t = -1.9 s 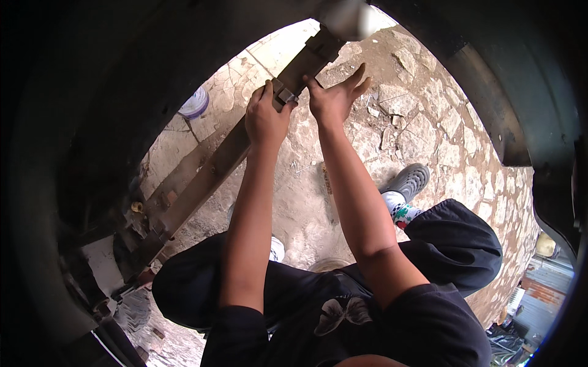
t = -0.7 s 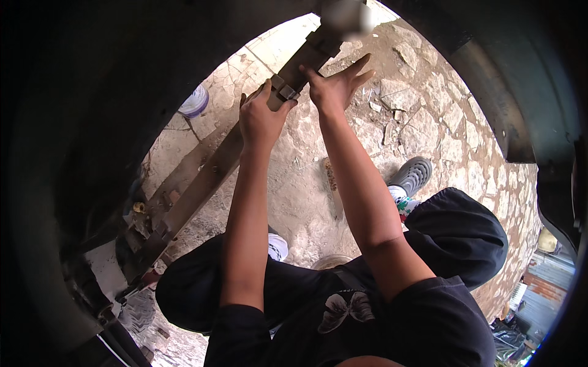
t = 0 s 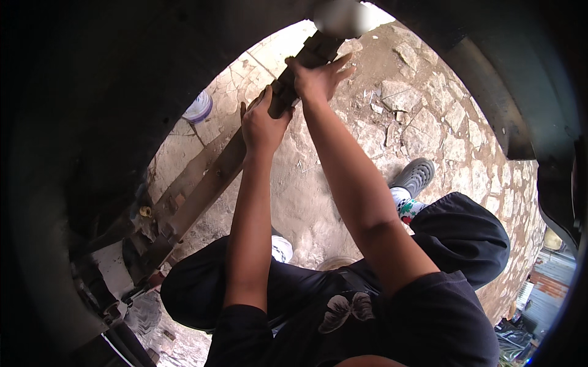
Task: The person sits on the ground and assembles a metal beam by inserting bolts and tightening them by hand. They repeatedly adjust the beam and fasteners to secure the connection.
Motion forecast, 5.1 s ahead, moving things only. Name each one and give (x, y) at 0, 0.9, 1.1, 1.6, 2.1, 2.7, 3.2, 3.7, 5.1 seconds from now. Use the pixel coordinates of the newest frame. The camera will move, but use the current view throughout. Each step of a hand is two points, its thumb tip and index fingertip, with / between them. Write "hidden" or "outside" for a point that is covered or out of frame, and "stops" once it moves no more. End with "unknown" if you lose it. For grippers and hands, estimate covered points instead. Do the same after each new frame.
small dark metal bolt: hidden hidden (327, 113) (321, 123) (291, 94) (299, 94) stops
left hand: (291, 109)/(269, 88) (330, 114)/(330, 108) (325, 111)/(329, 115) (312, 107)/(316, 109) (275, 99)/(277, 99) (290, 92)/(289, 82) (291, 89)/(293, 87) stops
right hand: (288, 64)/(355, 61) (340, 109)/(336, 110) (334, 110)/(330, 115) (328, 110)/(328, 112) (296, 88)/(302, 86) (302, 97)/(297, 89) (302, 98)/(299, 93) stops

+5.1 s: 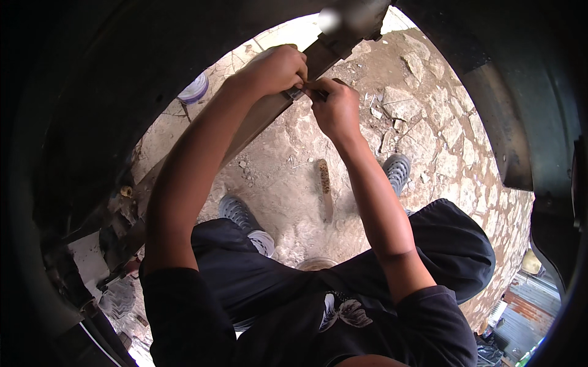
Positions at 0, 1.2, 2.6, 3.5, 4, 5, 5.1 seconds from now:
small dark metal bolt: (307, 89) (306, 87) (348, 109) (294, 88) (290, 83) stops
left hand: (298, 82)/(302, 79) (298, 80)/(300, 77) (295, 71)/(296, 68) (290, 96)/(276, 72) (286, 95)/(275, 72) (290, 101)/(277, 78) (290, 100)/(277, 77)
right hand: (311, 91)/(308, 86) (311, 91)/(308, 88) (336, 104)/(337, 98) (300, 90)/(298, 79) stops

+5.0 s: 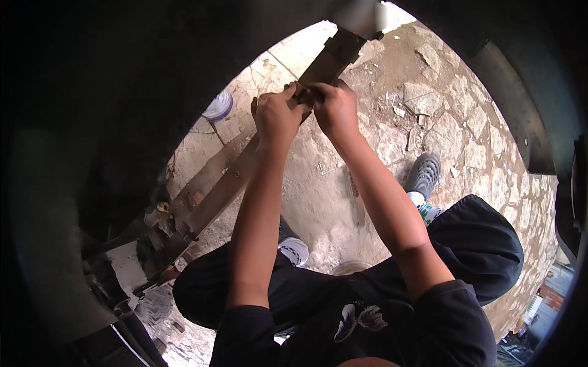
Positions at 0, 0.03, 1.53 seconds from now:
left hand: (307, 109)/(292, 88) (307, 108)/(291, 88) (288, 97)/(291, 85)
right hand: (312, 97)/(310, 86) (311, 95)/(309, 85) (300, 89)/(318, 87)

